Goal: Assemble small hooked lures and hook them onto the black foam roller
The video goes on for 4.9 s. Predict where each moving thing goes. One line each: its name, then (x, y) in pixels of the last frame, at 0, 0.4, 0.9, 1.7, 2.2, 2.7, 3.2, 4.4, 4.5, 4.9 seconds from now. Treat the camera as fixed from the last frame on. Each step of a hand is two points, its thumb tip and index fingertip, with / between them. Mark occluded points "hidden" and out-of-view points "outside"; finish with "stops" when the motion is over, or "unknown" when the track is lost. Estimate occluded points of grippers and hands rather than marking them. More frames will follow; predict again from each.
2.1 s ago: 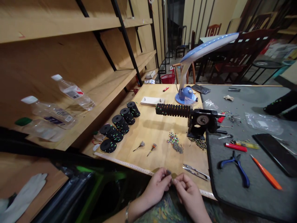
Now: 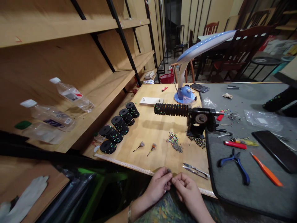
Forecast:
left hand: (173, 173)/(169, 176) (174, 173)/(170, 177) (176, 175)/(171, 179) (179, 181)/(174, 180) (177, 180)/(173, 180) (177, 174)/(173, 179) (181, 180)/(175, 180) (178, 175)/(174, 179) stops
right hand: (172, 175)/(176, 185) (172, 175)/(176, 184) (175, 173)/(178, 180) (180, 170)/(181, 176) (180, 172)/(181, 177) (180, 171)/(180, 177) (181, 170)/(181, 176) (181, 170)/(181, 176) stops

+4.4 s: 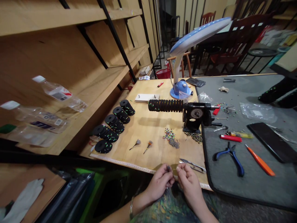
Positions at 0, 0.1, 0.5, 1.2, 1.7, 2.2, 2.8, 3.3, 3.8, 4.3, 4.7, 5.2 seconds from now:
dark grey tufted lure: (168, 168) (169, 168) (169, 167) (169, 167) (167, 167) (164, 159) (158, 160) (161, 169) (163, 165) (169, 157) (165, 158) (160, 160)
left hand: (174, 171)/(171, 174) (175, 171)/(171, 175) (175, 171)/(172, 173) (174, 171)/(170, 173) (174, 169)/(171, 171) (165, 161)/(166, 162) (165, 161)/(166, 163) (171, 168)/(168, 173) (174, 166)/(171, 171) (178, 157)/(178, 161) (185, 141)/(188, 144) (184, 143)/(187, 145)
right hand: (177, 166)/(178, 171) (177, 166)/(178, 171) (177, 164)/(178, 169) (176, 163)/(177, 168) (174, 164)/(175, 169) (173, 174)/(174, 178) (176, 170)/(178, 175) (177, 175)/(176, 179) (177, 175)/(175, 165) (179, 166)/(178, 172) (185, 166)/(182, 171) (188, 166)/(184, 171)

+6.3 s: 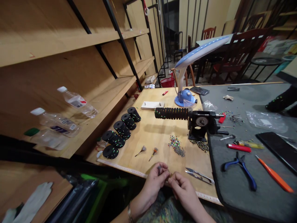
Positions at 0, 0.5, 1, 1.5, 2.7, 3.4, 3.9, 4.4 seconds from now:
dark grey tufted lure: (161, 170) (161, 170) (161, 175) (160, 177) (142, 164) (163, 177) (166, 176) (169, 180)
left hand: (171, 171)/(166, 168) (171, 171)/(167, 169) (168, 174)/(169, 167) (168, 176)/(169, 168) (151, 165)/(148, 172) (170, 176)/(170, 181) (173, 178)/(170, 181) (176, 184)/(171, 189)
right hand: (168, 176)/(174, 186) (168, 176)/(174, 186) (170, 174)/(174, 184) (171, 175)/(177, 186) (176, 161)/(173, 160) (170, 182)/(170, 187) (178, 177)/(180, 185) (176, 180)/(177, 187)

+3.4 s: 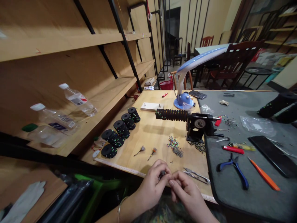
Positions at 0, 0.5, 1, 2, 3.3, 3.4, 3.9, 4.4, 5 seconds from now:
dark grey tufted lure: (163, 175) (165, 175) (168, 179) (167, 176) (168, 177) (168, 177) (169, 178) (170, 180) (171, 181)
left hand: (170, 174)/(169, 179) (171, 176)/(169, 180) (175, 183)/(169, 187) (174, 177)/(168, 183) (172, 180)/(169, 184) (172, 180)/(169, 184) (170, 181)/(169, 185) (173, 183)/(171, 187) (175, 185)/(172, 187)
right hand: (170, 179)/(169, 185) (177, 176)/(177, 184) (175, 179)/(175, 186) (173, 180)/(176, 190) (171, 180)/(174, 191) (171, 180)/(175, 191) (172, 178)/(176, 187) (175, 177)/(176, 183) (179, 172)/(179, 179)

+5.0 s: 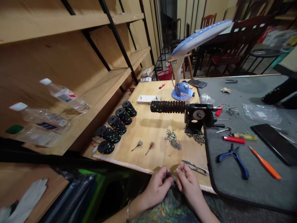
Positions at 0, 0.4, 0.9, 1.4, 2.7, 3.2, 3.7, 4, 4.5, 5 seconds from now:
dark grey tufted lure: (169, 174) (165, 173) (160, 164) (156, 162) hidden hidden hidden hidden hidden hidden
orange tufted lure: (151, 146) (151, 146) (151, 146) (151, 146) (151, 146) (152, 144) (159, 158) (163, 162) (162, 165) (164, 166)
left hand: (173, 178)/(170, 180) (172, 175)/(172, 176) (164, 164)/(166, 166) (161, 162)/(162, 161) (160, 169)/(161, 173) (150, 149)/(153, 146) (164, 161)/(161, 161) (169, 164)/(165, 166) (169, 167)/(165, 169) (171, 168)/(166, 171)
right hand: (176, 166)/(177, 172) (176, 168)/(176, 174) (171, 176)/(175, 182) (176, 170)/(178, 176) (168, 176)/(170, 183) (174, 167)/(176, 173) (175, 163)/(175, 168) (175, 163)/(175, 169) (173, 165)/(174, 172) (170, 165)/(170, 171)

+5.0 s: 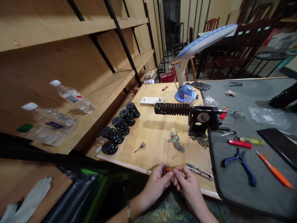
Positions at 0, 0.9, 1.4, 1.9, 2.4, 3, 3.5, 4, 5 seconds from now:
left hand: (175, 171)/(170, 174) (171, 167)/(168, 173) (172, 168)/(168, 174) (174, 169)/(169, 174) (174, 168)/(168, 174) (174, 168)/(169, 173) (175, 170)/(172, 174) (176, 173)/(174, 175) (176, 175)/(177, 176)
right hand: (174, 168)/(174, 174) (179, 167)/(179, 172) (178, 170)/(179, 175) (178, 169)/(179, 174) (178, 169)/(179, 174) (178, 168)/(179, 174) (176, 169)/(175, 169) (177, 168)/(177, 173) (179, 169)/(178, 174)

